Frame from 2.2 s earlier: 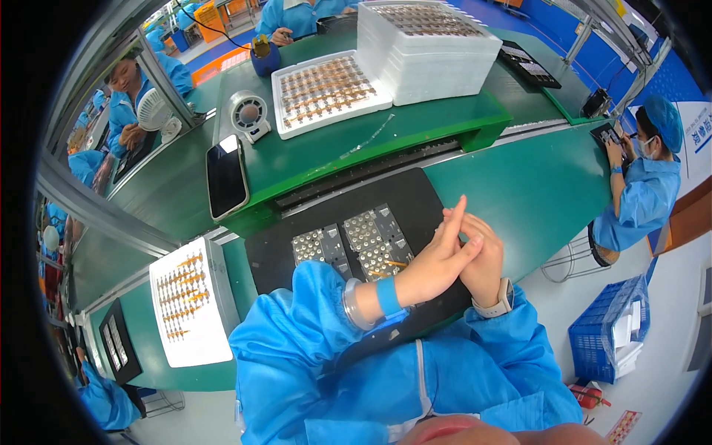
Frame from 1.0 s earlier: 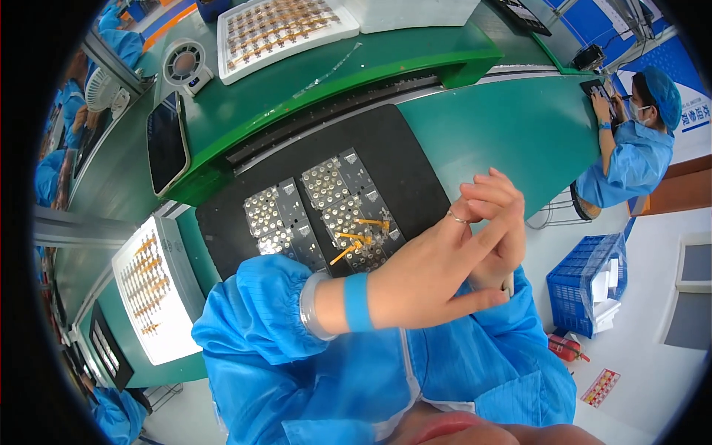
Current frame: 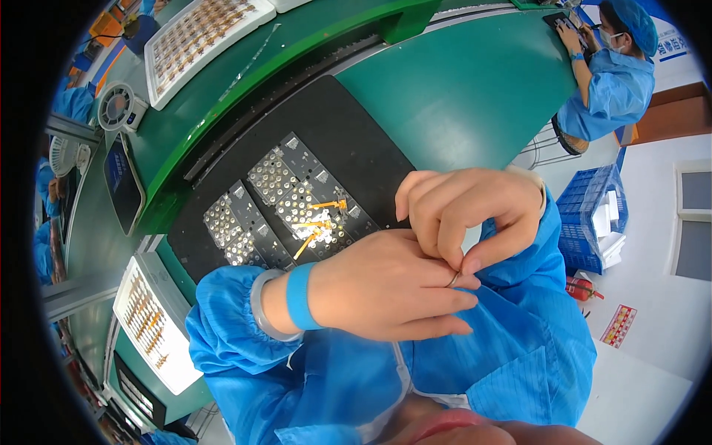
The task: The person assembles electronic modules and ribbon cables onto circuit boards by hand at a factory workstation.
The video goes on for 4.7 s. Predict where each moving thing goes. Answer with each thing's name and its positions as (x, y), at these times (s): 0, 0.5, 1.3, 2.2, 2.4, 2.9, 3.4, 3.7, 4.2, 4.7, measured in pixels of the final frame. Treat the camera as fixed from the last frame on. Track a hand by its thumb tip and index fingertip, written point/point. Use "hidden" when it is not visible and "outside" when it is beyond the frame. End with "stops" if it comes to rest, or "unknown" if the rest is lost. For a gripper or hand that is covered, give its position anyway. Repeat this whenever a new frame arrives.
left hand: (453, 329)/(474, 300) (444, 299)/(460, 271) (440, 282)/(454, 256) (441, 256)/(444, 248) (441, 254)/(446, 246) (434, 249)/(444, 240) (437, 251)/(445, 242) (434, 253)/(442, 244) (433, 257)/(439, 247) (441, 268)/(449, 254)
right hand: (469, 278)/(460, 270) (453, 243)/(448, 235) (454, 224)/(446, 211) (446, 226)/(442, 212) (444, 225)/(440, 211) (440, 222)/(434, 210) (438, 224)/(430, 206) (443, 227)/(437, 210) (446, 220)/(432, 208) (450, 228)/(434, 213)

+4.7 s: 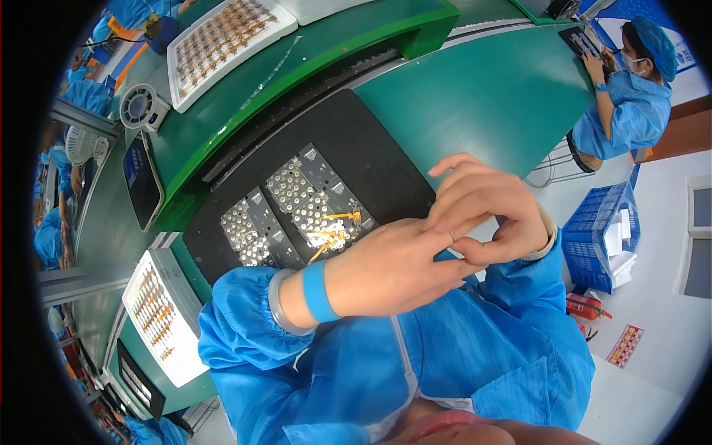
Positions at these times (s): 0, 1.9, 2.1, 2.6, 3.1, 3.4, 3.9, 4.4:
left hand: (448, 283)/(457, 269) (442, 194)/(443, 129) (455, 210)/(450, 140) (424, 192)/(436, 140) (387, 225)/(413, 128) (359, 234)/(407, 122) (360, 279)/(435, 145) (396, 319)/(465, 191)
right hand: (458, 244)/(444, 230) (405, 154)/(392, 145) (409, 148)/(398, 140) (428, 171)/(424, 147) (417, 196)/(420, 169) (407, 205)/(412, 177) (398, 220)/(396, 199) (398, 223)/(398, 191)

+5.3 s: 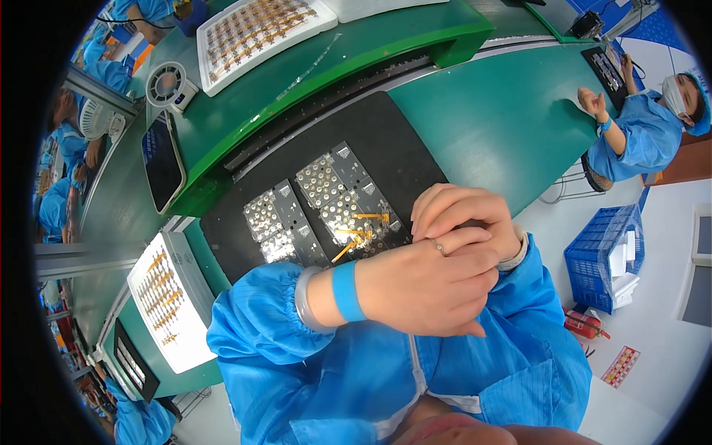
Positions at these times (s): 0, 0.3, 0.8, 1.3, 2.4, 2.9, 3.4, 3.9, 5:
left hand: (462, 328)/(473, 291) (461, 335)/(469, 299) (462, 342)/(476, 302) (466, 351)/(477, 313) (440, 373)/(423, 373) (449, 347)/(524, 400) (437, 367)/(526, 398) (472, 277)/(507, 219) (474, 321)/(519, 276)
right hand: (448, 260)/(432, 236) (441, 261)/(430, 241) (438, 270)/(432, 250) (442, 272)/(434, 255) (434, 154)/(427, 152) (432, 151)/(426, 152) (433, 152)/(426, 152) (445, 153)/(439, 148) (469, 236)/(463, 215)

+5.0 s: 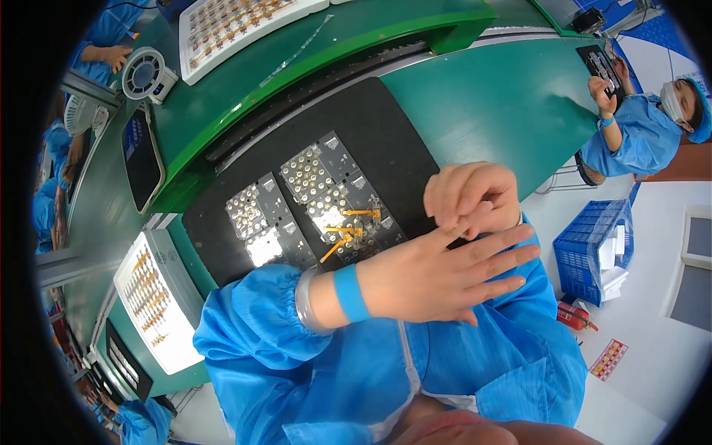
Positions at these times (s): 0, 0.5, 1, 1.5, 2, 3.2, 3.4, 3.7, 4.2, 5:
orange ribbon cable with metal module: (363, 212) (363, 212) (363, 212) (363, 212) (363, 212) (370, 211) (357, 231) (346, 239) (355, 237) (289, 288)
orange ribbon cable with metal module: (345, 230) (345, 230) (345, 230) (345, 230) (345, 230) (345, 230) (345, 230) (346, 239) (327, 253) (287, 282)
orange ribbon cable with metal module: (335, 248) (335, 248) (335, 248) (335, 248) (335, 248) (335, 248) (335, 248) (338, 242) (321, 256) (286, 284)
left hand: (467, 321)/(515, 278) (476, 306)/(500, 280) (469, 303)/(490, 276) (458, 298)/(480, 271) (451, 277)/(479, 246) (332, 267)/(323, 234) (340, 253)/(334, 220) (343, 249)/(336, 233) (350, 243)/(345, 236) (295, 295)/(269, 272)
right hand: (466, 238)/(462, 217) (519, 191)/(502, 174) (522, 95)/(528, 89) (548, 95)/(553, 90) (543, 98)/(549, 89) (385, 213)/(386, 202) (375, 227)/(378, 218) (367, 235)/(367, 224) (370, 239)/(369, 226) (318, 282)/(320, 285)

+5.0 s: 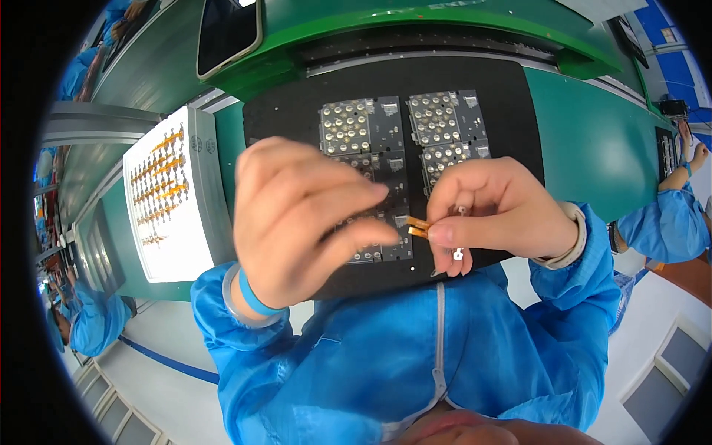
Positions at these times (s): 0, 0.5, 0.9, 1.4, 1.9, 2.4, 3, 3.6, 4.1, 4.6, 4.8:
orange ribbon cable with metal module: (421, 231) (405, 183) (417, 135) (414, 131) (423, 132) stops
orange ribbon cable with metal module: (421, 224) (406, 184) (415, 159) (424, 136) (449, 146) (419, 206) (412, 219) (416, 195) (417, 190) stops
orange ribbon cable with metal module: (423, 226) (407, 183) (424, 170) (440, 157) (452, 147) (447, 187) (443, 192) (448, 173) (449, 166) stops
left hand: (385, 242)/(374, 203) (371, 208)/(379, 182) (356, 175)/(351, 147) (370, 172)/(385, 137) (367, 177)/(397, 138) (398, 224)/(406, 201) (387, 236)/(393, 217) (341, 219)/(344, 198) (366, 231)/(383, 193) (369, 227)/(391, 189) (374, 230)/(400, 191)
right hand: (440, 236)/(428, 239) (422, 199)/(421, 197) (426, 137)/(433, 150) (424, 130)/(437, 151) (458, 160)/(463, 156) (429, 217)/(422, 212) (425, 232)/(429, 229) (430, 201)/(438, 207) (427, 187)/(437, 199) unknown

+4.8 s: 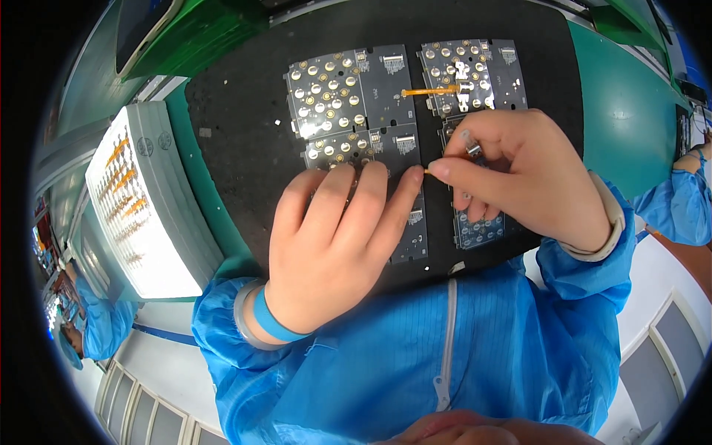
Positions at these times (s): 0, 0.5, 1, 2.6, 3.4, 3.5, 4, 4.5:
orange ribbon cable with metal module: (429, 171) (447, 176) stops
orange ribbon cable with metal module: (472, 146) (444, 265) (422, 278) (441, 250) stops
bunch of orange ribbon cable modules: (133, 259) (133, 259) (133, 259) (136, 263) (123, 265) (122, 262) (599, 197) (575, 102)
left hand: (373, 222)/(405, 174) (408, 266)/(423, 244) (382, 274)/(394, 259) (154, 253)/(138, 240) (128, 262)/(123, 259) (126, 264)/(120, 259) (513, 174)/(537, 150) (470, 116)/(501, 80)
right hand: (444, 171)/(457, 178) (464, 248)/(451, 239) (436, 273)/(442, 269) (515, 195)/(507, 170) (540, 175)/(529, 157) (537, 183)/(528, 161) (548, 196)/(513, 153) (542, 102)/(528, 112)

